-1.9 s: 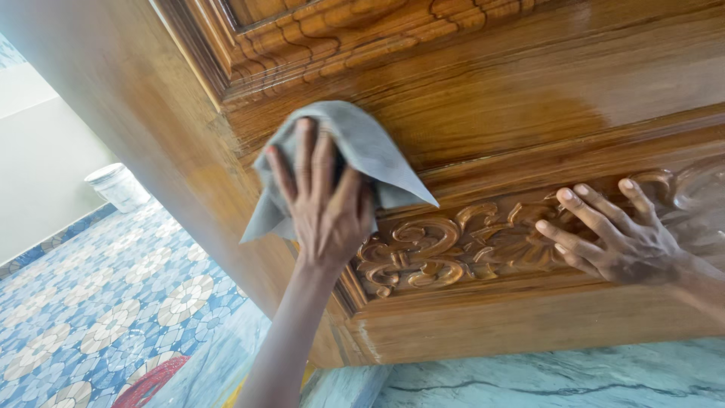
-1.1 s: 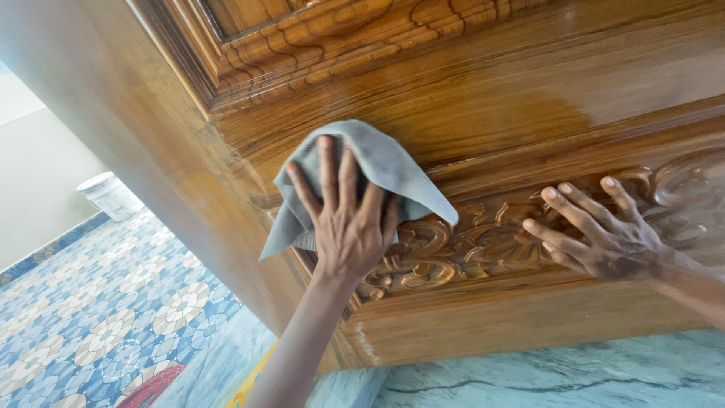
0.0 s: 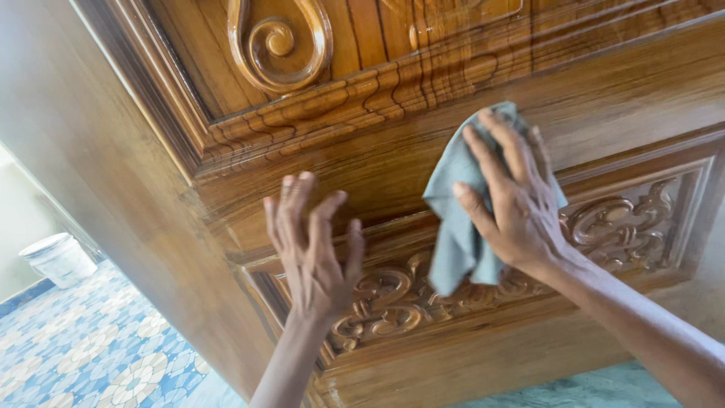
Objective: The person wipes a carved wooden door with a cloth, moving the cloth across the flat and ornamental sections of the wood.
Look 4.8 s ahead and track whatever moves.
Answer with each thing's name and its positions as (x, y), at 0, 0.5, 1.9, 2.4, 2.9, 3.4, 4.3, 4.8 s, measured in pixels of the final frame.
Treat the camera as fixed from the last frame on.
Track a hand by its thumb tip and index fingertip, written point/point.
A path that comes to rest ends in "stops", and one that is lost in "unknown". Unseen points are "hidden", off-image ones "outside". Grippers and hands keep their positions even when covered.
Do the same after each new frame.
grey cloth: (489, 195) (490, 188) (635, 149) (721, 131) (578, 175) outside outside outside
left hand: (356, 220)/(341, 193) (331, 209)/(310, 174) (327, 208)/(306, 174) (328, 206)/(307, 172) (326, 210)/(304, 172) (327, 207)/(306, 169) (328, 207)/(308, 167) (328, 201)/(306, 169)
right hand: (458, 192)/(470, 131) (446, 188)/(445, 138) (591, 136)/(643, 71) (716, 88)/outside (536, 182)/(548, 124) outside outside outside

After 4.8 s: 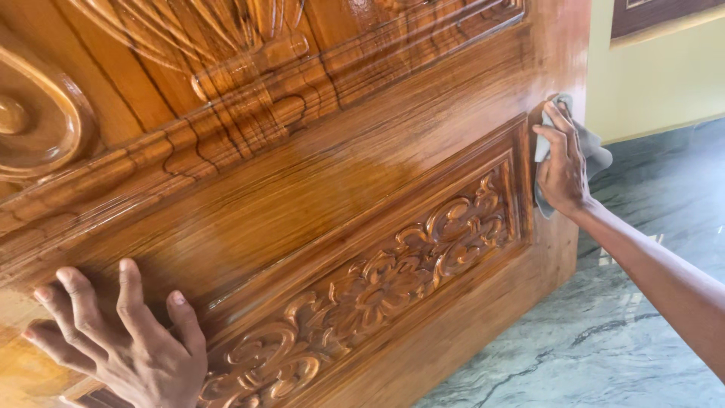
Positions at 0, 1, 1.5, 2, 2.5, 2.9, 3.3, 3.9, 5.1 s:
grey cloth: (569, 153) (568, 148) (566, 151) (535, 129) (553, 97) (489, 123) (503, 91) (544, 105) (451, 140)
right hand: (555, 151)/(541, 126) (547, 135)/(536, 99) (551, 139)/(539, 104) (517, 121)/(518, 103) (533, 79)/(561, 40) (469, 130)/(471, 85) (479, 102)/(500, 57) (531, 84)/(553, 45) (426, 146)/(433, 103)

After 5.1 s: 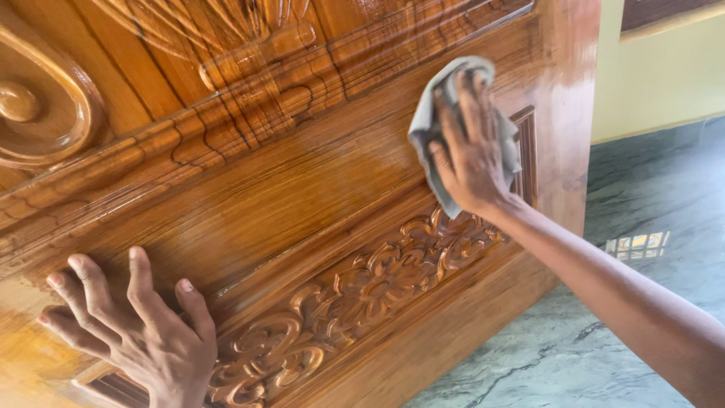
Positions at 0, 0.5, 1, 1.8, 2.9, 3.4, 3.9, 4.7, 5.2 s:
grey cloth: (462, 134) (549, 109) (494, 120) (576, 135) (588, 145) (579, 134) (562, 111) (421, 245) (418, 280)
right hand: (437, 140)/(444, 97) (532, 104)/(553, 64) (474, 122)/(487, 76) (583, 104)/(606, 85) (574, 148)/(578, 121) (559, 140)/(556, 113) (540, 121)/(548, 81) (386, 276)/(364, 247) (399, 303)/(361, 301)

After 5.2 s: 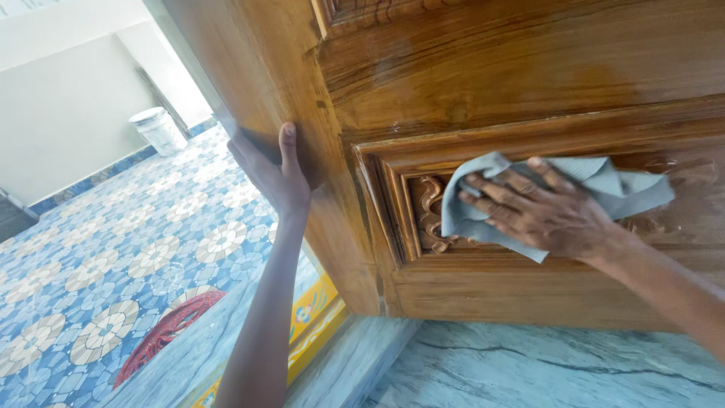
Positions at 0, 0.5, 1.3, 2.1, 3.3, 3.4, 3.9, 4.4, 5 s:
grey cloth: (544, 202) (537, 106) (483, 275) (438, 272) (593, 23) (530, 53) (623, 107) outside (673, 66)
left hand: (289, 123)/(231, 115) (159, 128)/(139, 112) (290, 141)/(244, 96) (295, 132)/(251, 86) (289, 141)/(227, 97) (311, 146)/(264, 97) (375, 128)/(368, 109) (374, 115)/(360, 103) (372, 119)/(351, 61)
right hand: (506, 215)/(469, 195) (526, 117)/(526, 70) (462, 288)/(437, 283) (426, 286)/(401, 278) (546, 53)/outside (507, 91)/(529, 13) (586, 115)/(600, 73) outside (635, 77)/(670, 8)

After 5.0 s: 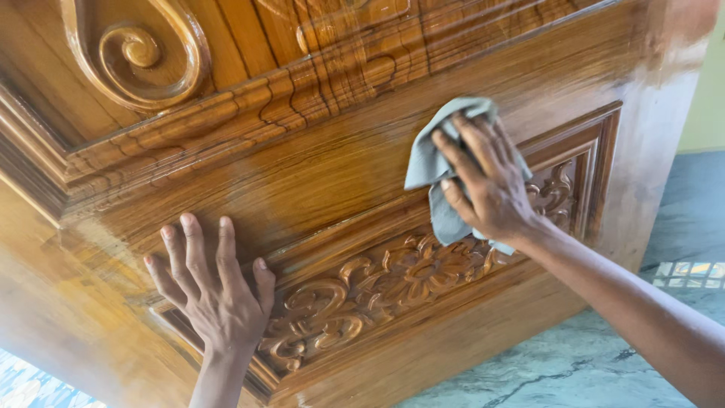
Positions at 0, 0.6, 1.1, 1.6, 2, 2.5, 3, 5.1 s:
grey cloth: (462, 170) (537, 156) (565, 152) (413, 263) (425, 276) (502, 243) (460, 242) (518, 142)
right hand: (444, 180)/(443, 136) (527, 162)/(521, 130) (548, 163)/(553, 122) (415, 275)/(386, 265) (437, 302)/(405, 286) (511, 260)/(484, 245) (465, 263)/(441, 242) (539, 102)/(567, 63)

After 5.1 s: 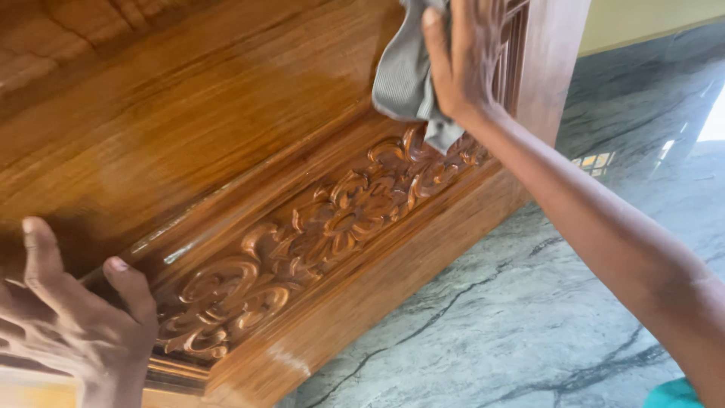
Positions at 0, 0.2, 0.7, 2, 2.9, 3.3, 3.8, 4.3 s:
grey cloth: (417, 70) (353, 108) (400, 53) (150, 210) outside outside (77, 209) outside
left hand: (107, 272)/(34, 239) (112, 278)/(33, 240) (106, 273)/(26, 238) (194, 159)/(66, 121) outside (33, 150)/outside (139, 172)/(88, 113) outside
right hand: (431, 17)/outside (345, 118)/(338, 53) (407, 36)/outside (348, 29)/outside (347, 56)/outside (350, 63)/outside (357, 72)/outside (348, 79)/(336, 1)

